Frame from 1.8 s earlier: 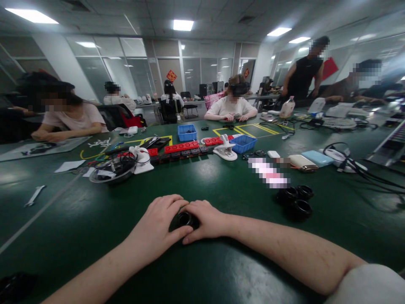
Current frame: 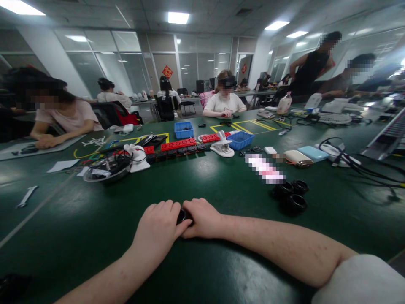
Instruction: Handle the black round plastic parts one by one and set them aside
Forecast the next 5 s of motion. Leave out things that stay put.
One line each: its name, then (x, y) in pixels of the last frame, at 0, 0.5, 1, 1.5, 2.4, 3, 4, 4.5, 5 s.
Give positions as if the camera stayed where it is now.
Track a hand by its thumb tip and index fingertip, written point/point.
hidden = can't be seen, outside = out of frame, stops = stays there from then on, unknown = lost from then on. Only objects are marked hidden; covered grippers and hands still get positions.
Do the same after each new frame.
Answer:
left hand: (185, 219)/(177, 217) (172, 222)/(190, 216) (185, 218)/(176, 213) (174, 225)/(191, 220) (170, 222)/(186, 214) (183, 219)/(175, 211) (184, 229)/(186, 206) (174, 225)/(191, 212) (183, 222)/(181, 209)
right hand: (181, 235)/(185, 215) (186, 233)/(180, 219) (177, 240)/(185, 218) (183, 237)/(182, 220) (181, 235)/(180, 219) (174, 241)/(183, 217) (175, 239)/(178, 212) (182, 234)/(180, 219) (179, 245)/(176, 213)

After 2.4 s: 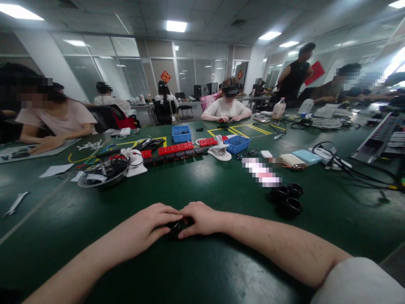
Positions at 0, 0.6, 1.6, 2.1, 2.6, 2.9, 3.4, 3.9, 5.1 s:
left hand: (168, 227)/(184, 219) (181, 224)/(172, 216) (182, 234)/(184, 210) (171, 230)/(189, 216) (181, 227)/(178, 213) (168, 228)/(185, 220) (173, 232)/(185, 221) (178, 226)/(175, 209) (168, 231)/(183, 219)
right hand: (178, 240)/(178, 224) (171, 246)/(180, 222) (173, 245)/(175, 217) (180, 240)/(178, 224) (176, 250)/(174, 218) (181, 245)/(174, 222) (183, 243)/(177, 225) (176, 246)/(177, 221) (179, 238)/(177, 221)

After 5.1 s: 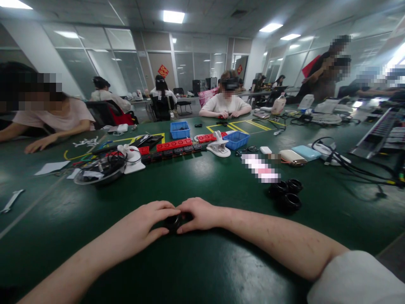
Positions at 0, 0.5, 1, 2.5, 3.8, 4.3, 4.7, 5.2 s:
left hand: (166, 228)/(181, 216) (180, 223)/(169, 216) (167, 222)/(182, 212) (180, 223)/(175, 212) (174, 228)/(179, 214) (176, 219)/(177, 208) (165, 224)/(182, 214) (179, 221)/(177, 209)
right hand: (178, 236)/(175, 218) (173, 238)/(178, 217) (178, 234)/(174, 217) (168, 245)/(180, 216) (180, 234)/(173, 218) (171, 240)/(170, 213) (177, 234)/(173, 219) (171, 239)/(171, 213)

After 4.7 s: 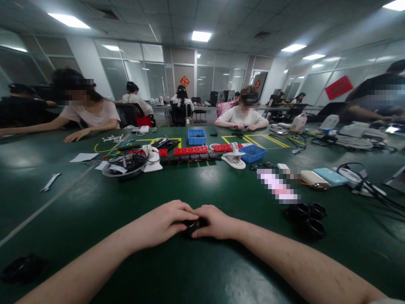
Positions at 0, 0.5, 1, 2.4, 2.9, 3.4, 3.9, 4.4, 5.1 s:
left hand: (184, 227)/(202, 220) (197, 226)/(195, 215) (192, 228)/(202, 221) (196, 223)/(193, 217) (187, 230)/(201, 214) (192, 231)/(198, 218) (192, 228)/(202, 213) (194, 227)/(204, 220) (195, 226)/(197, 217)

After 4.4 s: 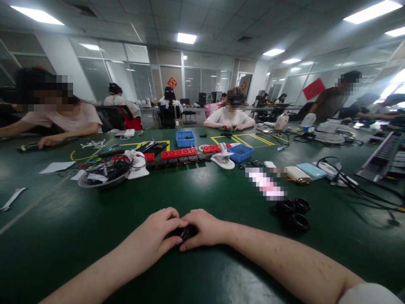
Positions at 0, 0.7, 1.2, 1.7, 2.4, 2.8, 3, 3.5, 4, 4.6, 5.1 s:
left hand: (180, 236)/(191, 227) (182, 234)/(185, 224) (175, 234)/(192, 226) (185, 238)/(179, 230) (178, 241)/(190, 227) (176, 243)/(188, 219) (169, 242)/(188, 228) (183, 240)/(180, 221) (172, 242)/(192, 232) (176, 238)/(189, 220) (184, 235)/(176, 230)
right hand: (181, 253)/(179, 234) (179, 252)/(183, 231) (180, 253)/(180, 234) (177, 257)/(183, 231) (179, 256)/(182, 234) (180, 262)/(177, 225) (186, 255)/(181, 233) (174, 262)/(183, 228) (186, 254)/(183, 235) (180, 259)/(177, 225) (178, 251)/(186, 228)

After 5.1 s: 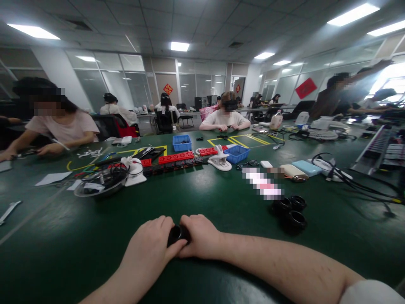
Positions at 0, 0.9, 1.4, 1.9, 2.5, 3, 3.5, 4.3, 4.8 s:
left hand: (180, 240)/(172, 236) (177, 240)/(181, 228) (175, 240)/(187, 225) (182, 234)/(177, 226) (170, 237)/(183, 225) (179, 234)/(174, 225) (172, 238)/(187, 230) (176, 237)/(182, 224) (178, 238)/(179, 229)
right hand: (175, 257)/(183, 233) (175, 255)/(183, 234) (181, 251)/(179, 233) (173, 252)/(182, 230) (179, 249)/(181, 233) (172, 257)/(181, 230) (180, 256)/(180, 236) (174, 261)/(177, 231) (175, 255)/(183, 234)

